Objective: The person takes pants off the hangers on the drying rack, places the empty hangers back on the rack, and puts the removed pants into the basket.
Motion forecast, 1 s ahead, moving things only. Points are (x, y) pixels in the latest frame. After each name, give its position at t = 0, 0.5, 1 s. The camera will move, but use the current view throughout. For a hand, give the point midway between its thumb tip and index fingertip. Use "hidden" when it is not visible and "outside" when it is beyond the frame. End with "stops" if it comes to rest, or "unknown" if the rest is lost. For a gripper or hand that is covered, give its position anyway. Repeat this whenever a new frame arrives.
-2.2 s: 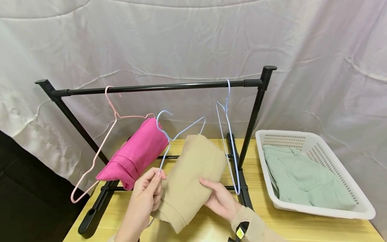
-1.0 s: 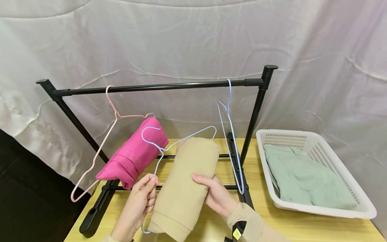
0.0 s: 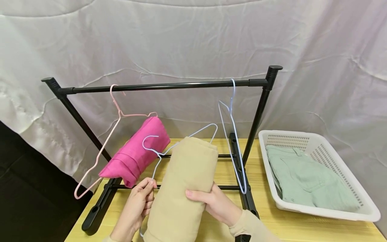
beige folded pants: (182, 190) (184, 190) (190, 188)
right hand: (186, 187) (186, 193) (192, 196)

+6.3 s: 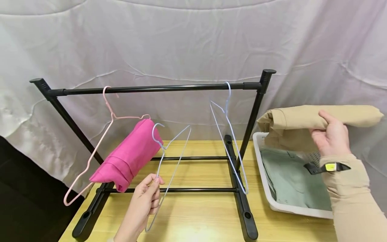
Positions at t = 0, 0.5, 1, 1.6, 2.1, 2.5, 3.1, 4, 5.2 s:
beige folded pants: hidden hidden (299, 160) (301, 162) (299, 163) (297, 162) (296, 164) (308, 168) (308, 168)
light blue wire hanger: (164, 150) (166, 151) (166, 151) (169, 151) (170, 152) (171, 150) (172, 148) (172, 138) (168, 119)
left hand: (162, 180) (164, 182) (163, 182) (167, 183) (167, 183) (168, 183) (169, 180) (170, 171) (166, 154)

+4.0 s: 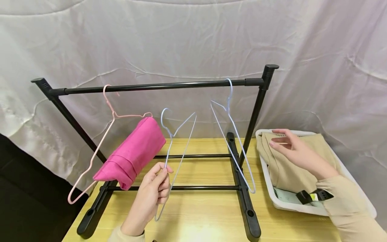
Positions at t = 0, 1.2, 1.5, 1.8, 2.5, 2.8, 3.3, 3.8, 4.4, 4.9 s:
light blue wire hanger: (172, 137) (167, 118) (169, 109) (174, 104) (181, 111) (186, 112) (179, 112) (182, 114) stops
left hand: (171, 170) (167, 152) (169, 143) (174, 135) (184, 141) (187, 142) (181, 143) (166, 144) (129, 132) (104, 138)
right hand: (273, 137) (254, 117) stops

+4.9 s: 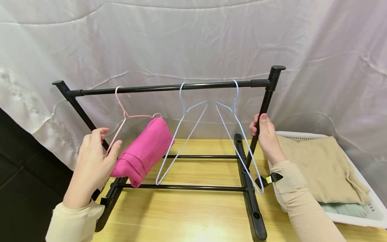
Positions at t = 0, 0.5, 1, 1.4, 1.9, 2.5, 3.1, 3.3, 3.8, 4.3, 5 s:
bright pink folded pants: (143, 151) (143, 151) (147, 144) (146, 140) (148, 136) (151, 142) (163, 154) (167, 159) (176, 168) (180, 169) (181, 166)
pink wire hanger: (126, 118) (126, 117) (126, 117) (127, 114) (124, 109) (128, 116) (142, 129) (147, 133) (161, 141) (166, 146) (162, 143)
left hand: (115, 136) (117, 143) (116, 144) (117, 141) (114, 139) (117, 147) (130, 160) (135, 163) (148, 174) (153, 180) (151, 177)
right hand: (259, 118) (260, 119) (259, 119) (259, 119) (259, 119) (257, 121) (247, 166) (232, 176) (201, 174) (193, 168) (192, 165)

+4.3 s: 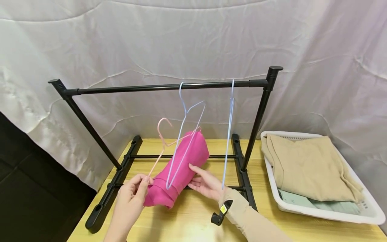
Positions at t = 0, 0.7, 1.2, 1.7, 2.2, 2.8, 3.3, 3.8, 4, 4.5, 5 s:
bright pink folded pants: (180, 168) (181, 166) (183, 167) (186, 167) (186, 167) (187, 168) (190, 171) (189, 171) (191, 173) (201, 181) (209, 182)
pink wire hanger: (164, 146) (160, 142) (158, 142) (154, 142) (152, 144) (152, 148) (154, 151) (158, 154) (154, 153) (144, 150) (140, 144)
left hand: (151, 179) (149, 177) (149, 175) (147, 174) (148, 175) (148, 177) (151, 178) (156, 180) (152, 180) (144, 176) (140, 171)
right hand: (191, 168) (190, 165) (194, 163) (195, 159) (195, 158) (199, 160) (203, 163) (203, 162) (206, 164) (214, 169) (220, 174)

